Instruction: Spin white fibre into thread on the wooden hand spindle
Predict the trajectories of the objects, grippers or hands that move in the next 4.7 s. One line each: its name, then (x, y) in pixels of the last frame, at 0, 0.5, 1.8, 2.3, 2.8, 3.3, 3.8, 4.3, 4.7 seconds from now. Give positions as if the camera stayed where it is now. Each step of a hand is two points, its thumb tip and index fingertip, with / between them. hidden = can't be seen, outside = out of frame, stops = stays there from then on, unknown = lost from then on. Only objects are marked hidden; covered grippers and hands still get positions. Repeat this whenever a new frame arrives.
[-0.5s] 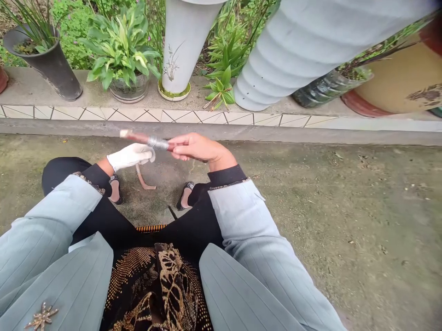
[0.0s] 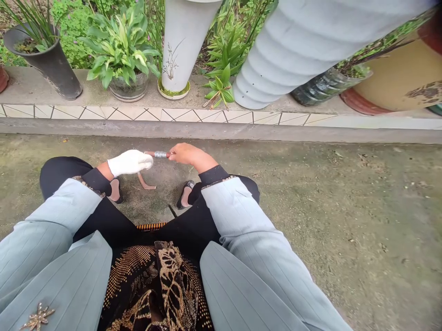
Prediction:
wooden hand spindle wound with thread: (164, 154) (179, 122) (173, 151) (164, 164) (167, 172) (178, 134) (167, 177) (191, 122) (171, 166)
left hand: (151, 166)/(146, 169) (150, 155)/(149, 162) (154, 168)/(151, 172) (154, 159)/(151, 164) (153, 166)/(151, 170) (156, 162)/(155, 169) (157, 170)/(152, 175) (157, 160)/(154, 167) (153, 164)/(151, 168)
right hand: (170, 159)/(172, 161) (181, 135)/(177, 139) (177, 158)/(178, 160) (172, 169)/(168, 168) (173, 174)/(174, 175) (179, 142)/(179, 147) (173, 178)/(174, 180) (187, 128)/(186, 133) (176, 169)/(178, 171)

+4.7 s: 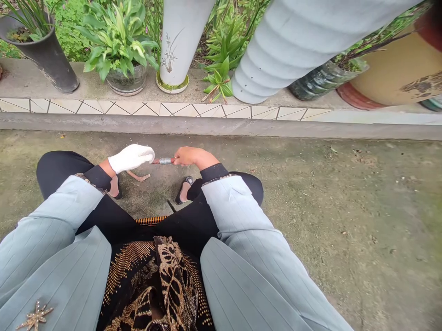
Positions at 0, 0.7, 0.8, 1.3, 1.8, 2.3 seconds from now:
wooden hand spindle wound with thread: (170, 161) (173, 140) (173, 135) (171, 133) (168, 137) (168, 140)
left hand: (152, 158)/(150, 162) (155, 145)/(153, 150) (156, 145)/(154, 151) (152, 144)/(153, 148) (156, 150)/(161, 150) (158, 159)/(160, 163)
right hand: (175, 164)/(177, 166) (183, 146)/(173, 147) (180, 142)/(172, 143) (171, 135)/(169, 138) (168, 141)/(168, 138) (159, 150)/(162, 148)

